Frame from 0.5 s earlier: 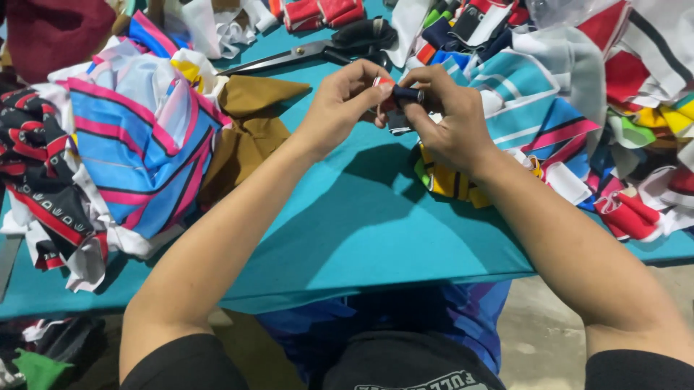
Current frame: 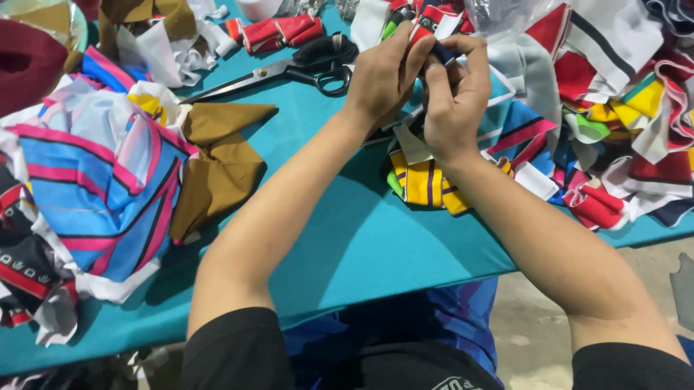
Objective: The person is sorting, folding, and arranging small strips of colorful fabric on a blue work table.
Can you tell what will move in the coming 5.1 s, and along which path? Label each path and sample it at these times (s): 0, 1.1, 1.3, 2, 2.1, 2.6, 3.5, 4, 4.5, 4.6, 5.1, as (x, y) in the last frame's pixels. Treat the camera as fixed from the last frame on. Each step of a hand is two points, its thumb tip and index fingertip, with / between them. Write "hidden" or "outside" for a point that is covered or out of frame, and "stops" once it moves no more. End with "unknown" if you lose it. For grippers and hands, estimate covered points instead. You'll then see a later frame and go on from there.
teal fabric strip with white stripes: (493, 103) (493, 103) (493, 103) (493, 103) (493, 103) (493, 103) (408, 95) (416, 88) (315, 108) (289, 123) (264, 144)
left hand: (428, 57)/(420, 45) (433, 86)/(435, 58) (432, 86)/(435, 60) (419, 64)/(420, 53) (421, 65)/(420, 53) (416, 64)/(416, 45) (392, 105)/(395, 81) (426, 107)/(428, 98) (319, 112)/(328, 109) (290, 117)/(303, 121) (295, 137)/(301, 135)
right hand: (429, 60)/(440, 47) outside/(568, 22) (474, 57)/(483, 62) (425, 84)/(449, 115) (428, 82)/(433, 90) (429, 76)/(423, 42) (433, 70)/(432, 50) (435, 76)/(439, 66) (398, 112)/(403, 91) (402, 108)/(404, 90) (408, 117)/(400, 99)

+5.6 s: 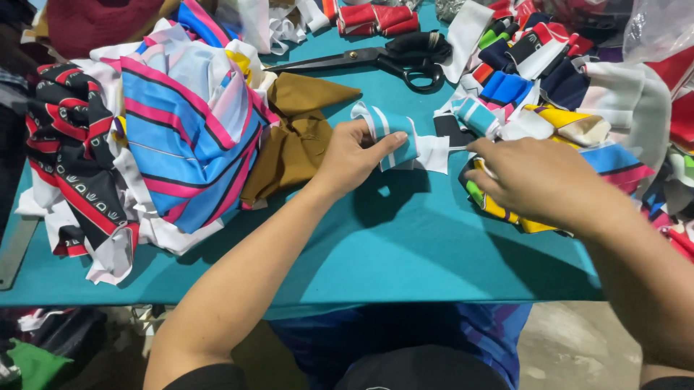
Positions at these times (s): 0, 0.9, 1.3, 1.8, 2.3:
teal fabric strip with white stripes: (395, 139) (383, 146) (386, 146) (415, 141) (437, 138)
left hand: (404, 135)/(395, 149) (399, 128)/(379, 159) (397, 120)/(388, 153) (382, 116)/(379, 144) (400, 151)/(417, 126)
right hand: (470, 173)/(475, 150) (404, 161)/(415, 146) (419, 142)/(412, 147) (461, 119)/(445, 126) (475, 109)/(469, 118)

